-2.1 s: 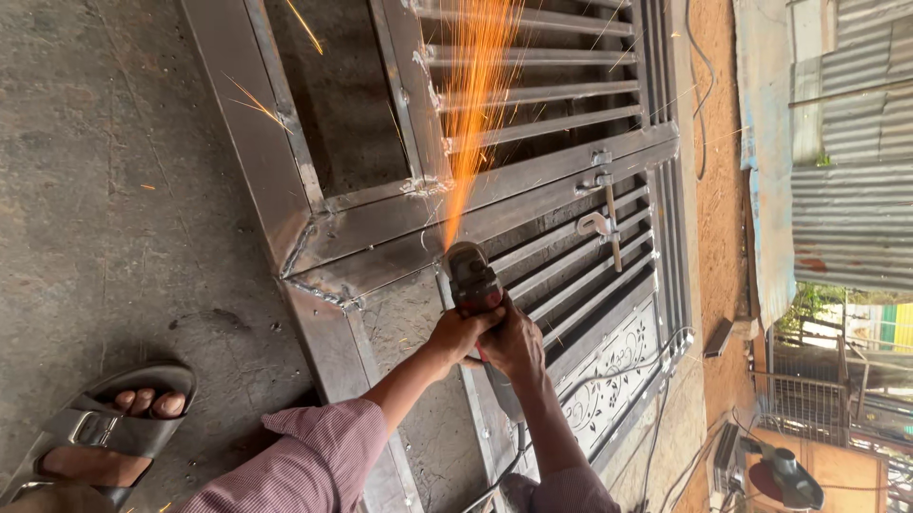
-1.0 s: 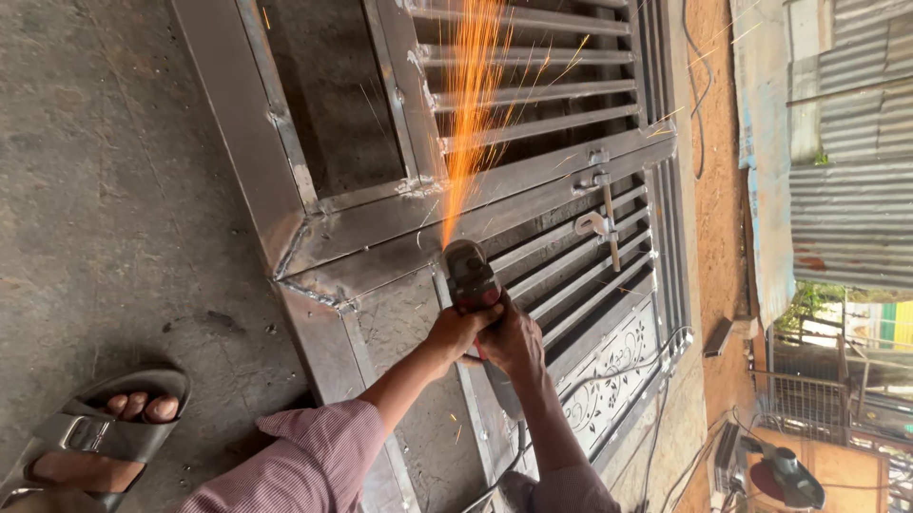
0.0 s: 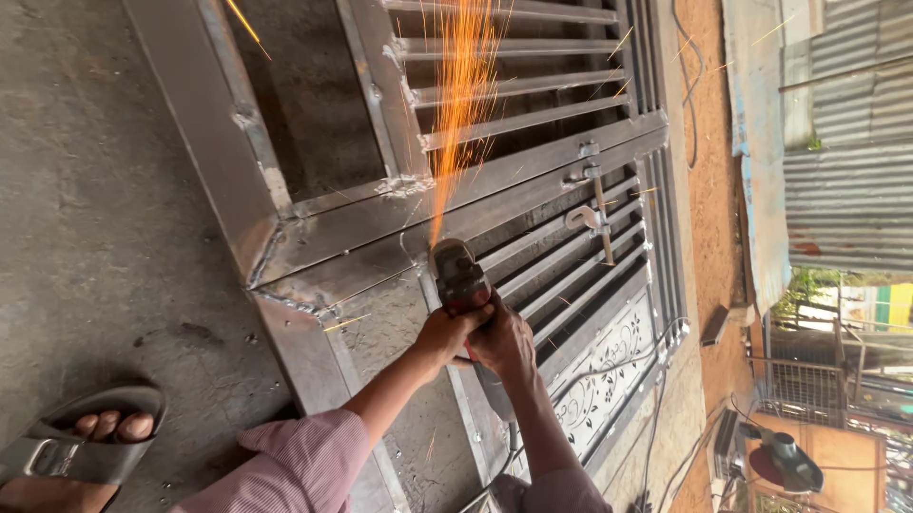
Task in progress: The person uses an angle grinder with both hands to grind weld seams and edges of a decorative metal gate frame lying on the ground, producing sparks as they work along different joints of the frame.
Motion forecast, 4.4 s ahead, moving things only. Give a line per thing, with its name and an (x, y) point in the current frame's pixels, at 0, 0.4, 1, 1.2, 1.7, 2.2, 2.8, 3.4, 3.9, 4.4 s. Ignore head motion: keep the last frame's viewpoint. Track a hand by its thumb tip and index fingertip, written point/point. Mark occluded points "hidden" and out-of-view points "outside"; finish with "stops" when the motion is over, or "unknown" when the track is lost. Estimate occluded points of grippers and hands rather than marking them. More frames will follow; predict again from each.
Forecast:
red and black angle grinder: (469, 305) (470, 304) (482, 293) (468, 305) (474, 310) (481, 296) (476, 279) (474, 294) stops
left hand: (490, 310)/(481, 310) (491, 310)/(482, 310) (504, 299)/(494, 303) (490, 314)/(480, 309) (495, 316)/(483, 313) (500, 301)/(493, 303) (499, 282)/(488, 280) (496, 301)/(486, 295) (489, 311)/(479, 308) (491, 306)/(479, 305)
right hand: (475, 318)/(478, 289) (474, 323)/(479, 286) (485, 305)/(488, 276) (475, 319)/(478, 287) (479, 311)/(482, 293) (481, 314)/(486, 288) (478, 284)/(487, 262) (478, 311)/(484, 279) (473, 320)/(477, 294) (474, 311)/(477, 288)

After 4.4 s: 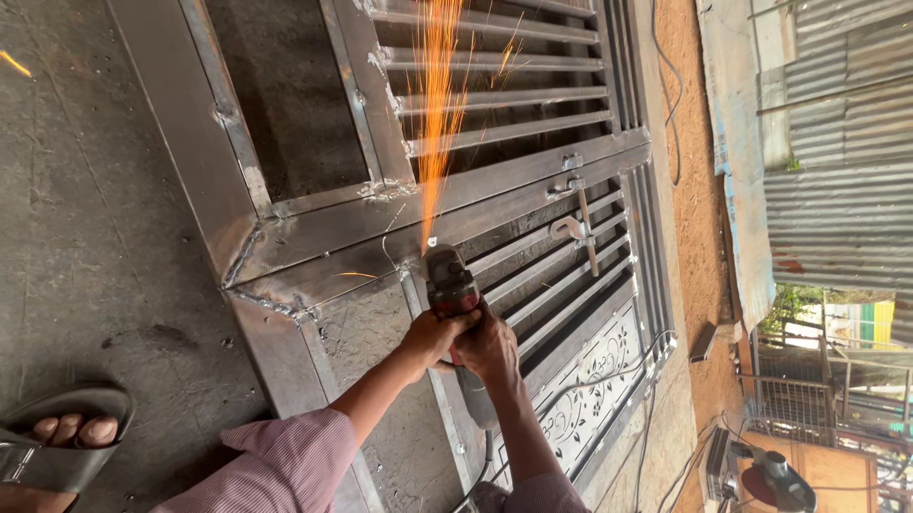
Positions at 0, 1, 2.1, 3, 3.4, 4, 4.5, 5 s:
red and black angle grinder: (458, 309) (444, 327) (445, 316) (445, 311) (467, 326) (460, 417) (455, 335) (463, 339)
left hand: (477, 317)/(465, 317) (466, 332)/(456, 330) (462, 322)/(455, 324) (465, 315)/(455, 318) (486, 328)/(474, 340) (476, 423)/(455, 428) (481, 326)/(463, 337) (488, 332)/(470, 342)
right hand: (460, 322)/(462, 300) (447, 338)/(451, 313) (443, 330)/(450, 303) (450, 322)/(454, 297) (467, 342)/(479, 323) (451, 427)/(476, 412) (451, 336)/(465, 331) (463, 348)/(468, 339)

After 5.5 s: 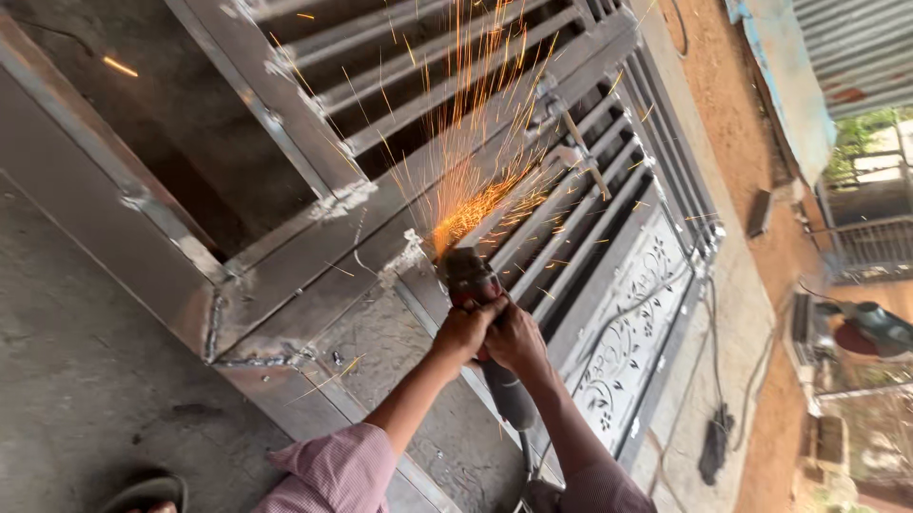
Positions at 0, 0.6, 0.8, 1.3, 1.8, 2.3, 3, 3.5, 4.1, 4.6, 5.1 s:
red and black angle grinder: (482, 308) (485, 312) (490, 308) (491, 308) (493, 308) (491, 310) (487, 301) (490, 312) (485, 309) (487, 308) (459, 326)
left hand: (500, 300)/(492, 311) (506, 304)/(495, 311) (509, 298)/(497, 310) (511, 302)/(499, 309) (514, 307)/(504, 310) (512, 311)/(503, 309) (507, 297)/(502, 300) (508, 313)/(505, 308) (504, 308)/(498, 304) (508, 304)/(502, 309) (482, 324)/(473, 318)
right hand: (485, 315)/(489, 301) (489, 322)/(491, 306) (493, 321)/(497, 305) (494, 320)/(502, 304) (492, 329)/(500, 308) (489, 324)/(497, 293) (484, 311)/(493, 288) (494, 325)/(495, 294) (487, 315)/(494, 288) (487, 319)/(494, 299) (455, 342)/(468, 302)

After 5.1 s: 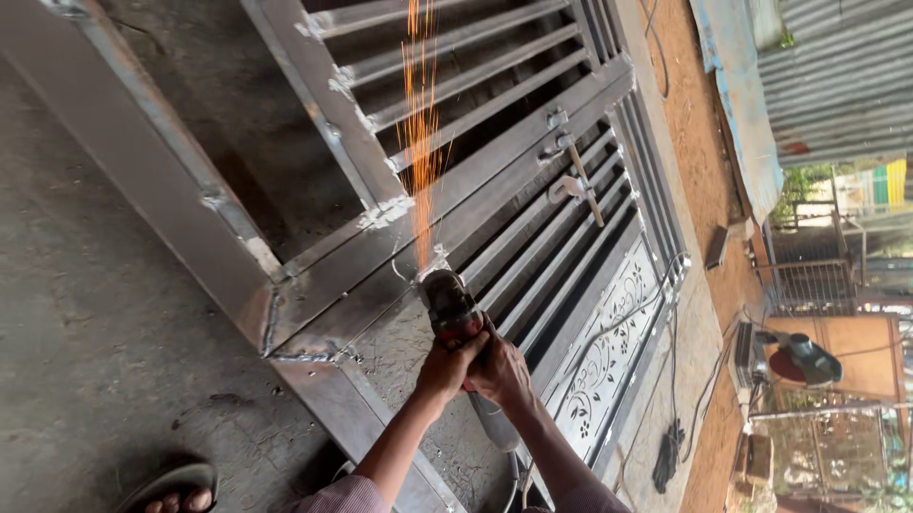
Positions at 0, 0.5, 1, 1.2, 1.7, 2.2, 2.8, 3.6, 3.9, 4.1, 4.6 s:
red and black angle grinder: (462, 336) (427, 355) (409, 334) (383, 301) (374, 363) (336, 394) (332, 429) (351, 258) (341, 245) (369, 263) (369, 310)
left hand: (485, 336)/(472, 329) (450, 354)/(445, 342) (427, 328)/(422, 322) (402, 298)/(392, 295) (393, 363)/(370, 356) (365, 403)/(352, 384) (362, 443)/(322, 442) (368, 253)/(362, 276) (365, 238)/(348, 270) (399, 254)/(378, 290) (400, 298)/(396, 322)
right hand: (459, 351)/(472, 314) (424, 378)/(431, 335) (420, 350)/(422, 304) (394, 311)/(396, 276) (384, 370)/(387, 325) (342, 418)/(360, 353) (322, 432)/(359, 412) (347, 252)/(376, 252) (331, 249)/(356, 249) (360, 262)/(385, 261) (370, 311)/(382, 328)

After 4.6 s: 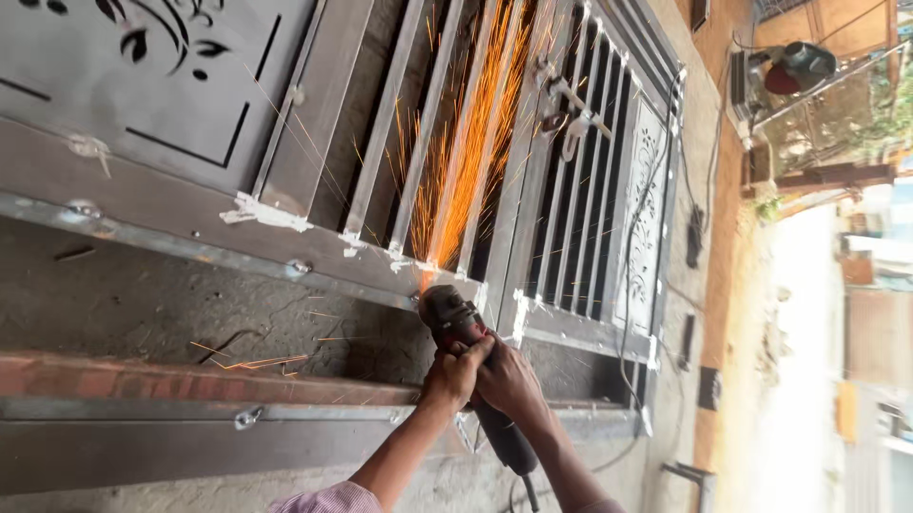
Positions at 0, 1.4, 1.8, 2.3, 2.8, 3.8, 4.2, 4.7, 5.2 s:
right hand: (470, 353)/(480, 349) (464, 355)/(475, 350) (462, 347)/(474, 344) (462, 355)/(471, 339) (460, 353)/(473, 350) (461, 356)/(472, 346) (460, 345)/(475, 343) (464, 353)/(475, 350) (458, 339)/(473, 336)

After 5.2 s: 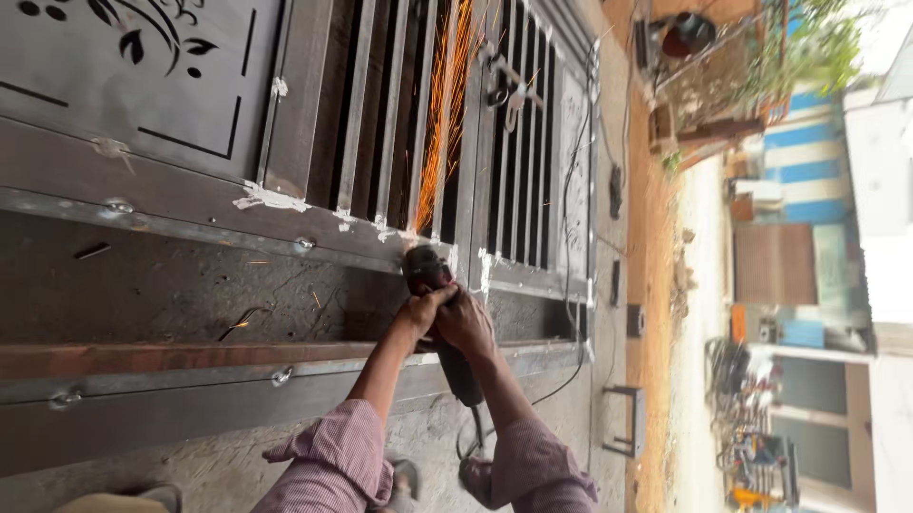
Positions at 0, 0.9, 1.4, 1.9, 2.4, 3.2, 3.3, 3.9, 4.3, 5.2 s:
red and black angle grinder: (437, 301) (366, 252) (364, 253) (367, 258) (372, 261) (377, 269) (379, 269) (376, 268) stops
left hand: (463, 277)/(462, 300) (386, 227)/(383, 246) (378, 234)/(380, 255) (383, 240)/(384, 259) (390, 248)/(390, 265) (392, 253)/(392, 261) (394, 254)/(396, 260) (391, 250)/(398, 254) (386, 247)/(393, 252) (389, 254)/(390, 254)
right hand: (430, 296)/(441, 293) (368, 253)/(379, 250) (365, 257)/(374, 250) (370, 264)/(382, 256) (378, 267)/(390, 260) (384, 280)/(390, 268) (387, 280)/(393, 267) (383, 281)/(388, 270) (374, 277)/(379, 267) (376, 282)/(370, 255)

